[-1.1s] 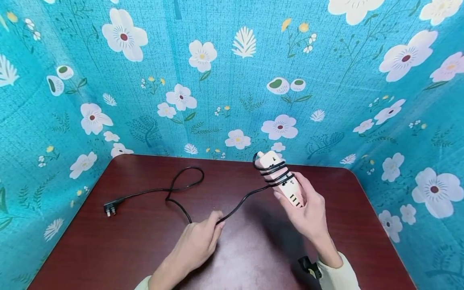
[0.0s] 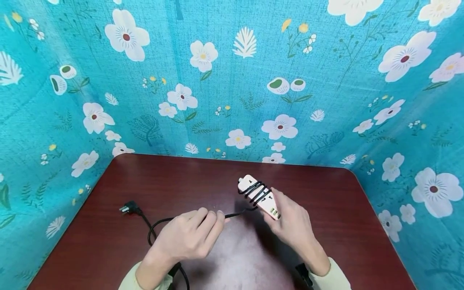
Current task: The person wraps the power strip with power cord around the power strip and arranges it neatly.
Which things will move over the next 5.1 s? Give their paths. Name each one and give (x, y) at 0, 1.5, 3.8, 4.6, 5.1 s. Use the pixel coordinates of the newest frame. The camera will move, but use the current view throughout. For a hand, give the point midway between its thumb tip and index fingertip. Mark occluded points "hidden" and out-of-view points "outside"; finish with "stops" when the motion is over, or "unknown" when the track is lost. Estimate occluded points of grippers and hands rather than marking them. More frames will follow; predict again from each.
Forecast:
pale pink power strip with black cord: (260, 197) (217, 249) (232, 204) (245, 193) (257, 184)
left hand: (228, 218) (232, 209) (238, 214) (240, 211) (235, 219)
right hand: (271, 202) (239, 258) (245, 212) (257, 200) (269, 191)

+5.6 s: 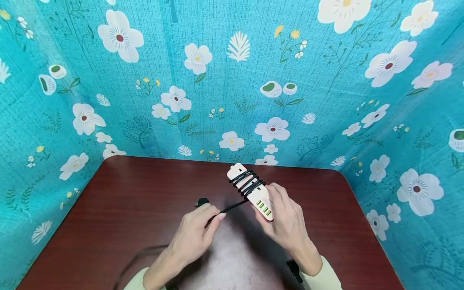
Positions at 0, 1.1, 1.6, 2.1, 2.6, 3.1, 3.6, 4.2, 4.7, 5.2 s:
pale pink power strip with black cord: (251, 190) (234, 217) (228, 238) (214, 241) (216, 229) (218, 219) (229, 202) (231, 195) (237, 193) (262, 178)
left hand: (226, 221) (229, 217) (233, 226) (228, 220) (230, 209) (231, 210) unknown
right hand: (264, 197) (248, 223) (239, 240) (231, 239) (232, 232) (235, 224) (243, 209) (243, 203) (252, 200) (278, 187)

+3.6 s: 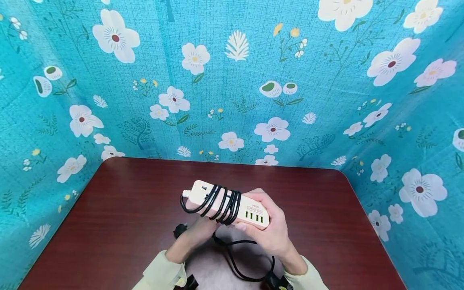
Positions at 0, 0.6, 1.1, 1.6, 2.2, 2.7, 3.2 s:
pale pink power strip with black cord: (228, 205) (230, 198) (236, 196) (261, 181) (278, 175) (255, 189) (240, 203)
right hand: (242, 212) (243, 206) (251, 203) (278, 190) (290, 183) (268, 196) (253, 210)

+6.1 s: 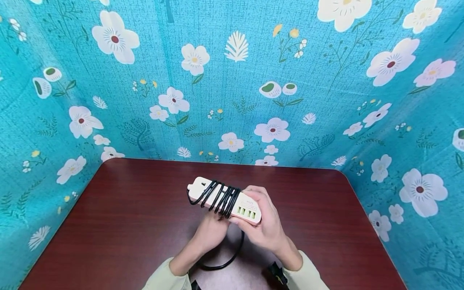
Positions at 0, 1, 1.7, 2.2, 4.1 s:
pale pink power strip with black cord: (225, 201) (256, 181) (248, 193) (238, 213) (227, 201)
left hand: (237, 214) (228, 223) (231, 224) (227, 213) unknown
right hand: (241, 206) (269, 189) (261, 201) (252, 217) (245, 207)

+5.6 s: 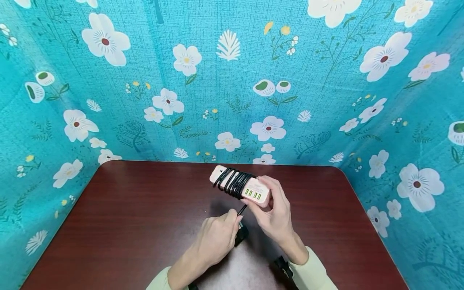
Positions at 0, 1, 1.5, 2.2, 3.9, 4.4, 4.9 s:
pale pink power strip with black cord: (240, 185) (249, 187) (248, 194) (232, 224) (218, 218) (217, 210) (221, 205)
left hand: (241, 222) (229, 222) (221, 212) (220, 204) (238, 201) unknown
right hand: (255, 189) (263, 191) (259, 200) (245, 228) (245, 224) (244, 217) (246, 215)

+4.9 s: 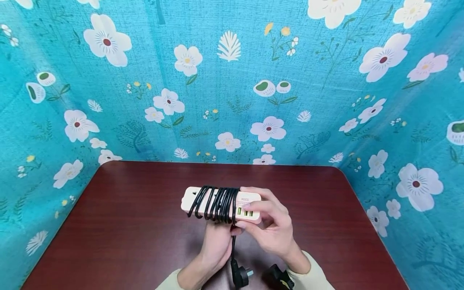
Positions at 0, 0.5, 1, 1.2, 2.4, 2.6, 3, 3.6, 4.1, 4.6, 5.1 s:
pale pink power strip with black cord: (222, 205) (249, 183) (249, 186) (246, 190) (217, 245) (217, 243) (220, 231) (224, 224) (226, 224) (230, 216) (230, 215)
left hand: (246, 213) (257, 230) (237, 223) (234, 223) (228, 215) (231, 212) (232, 203) (237, 220) (235, 222) (240, 217) (241, 212)
right hand: (247, 214) (270, 199) (266, 201) (262, 202) (241, 245) (241, 242) (241, 235) (241, 231) (238, 224) (242, 218) (242, 214)

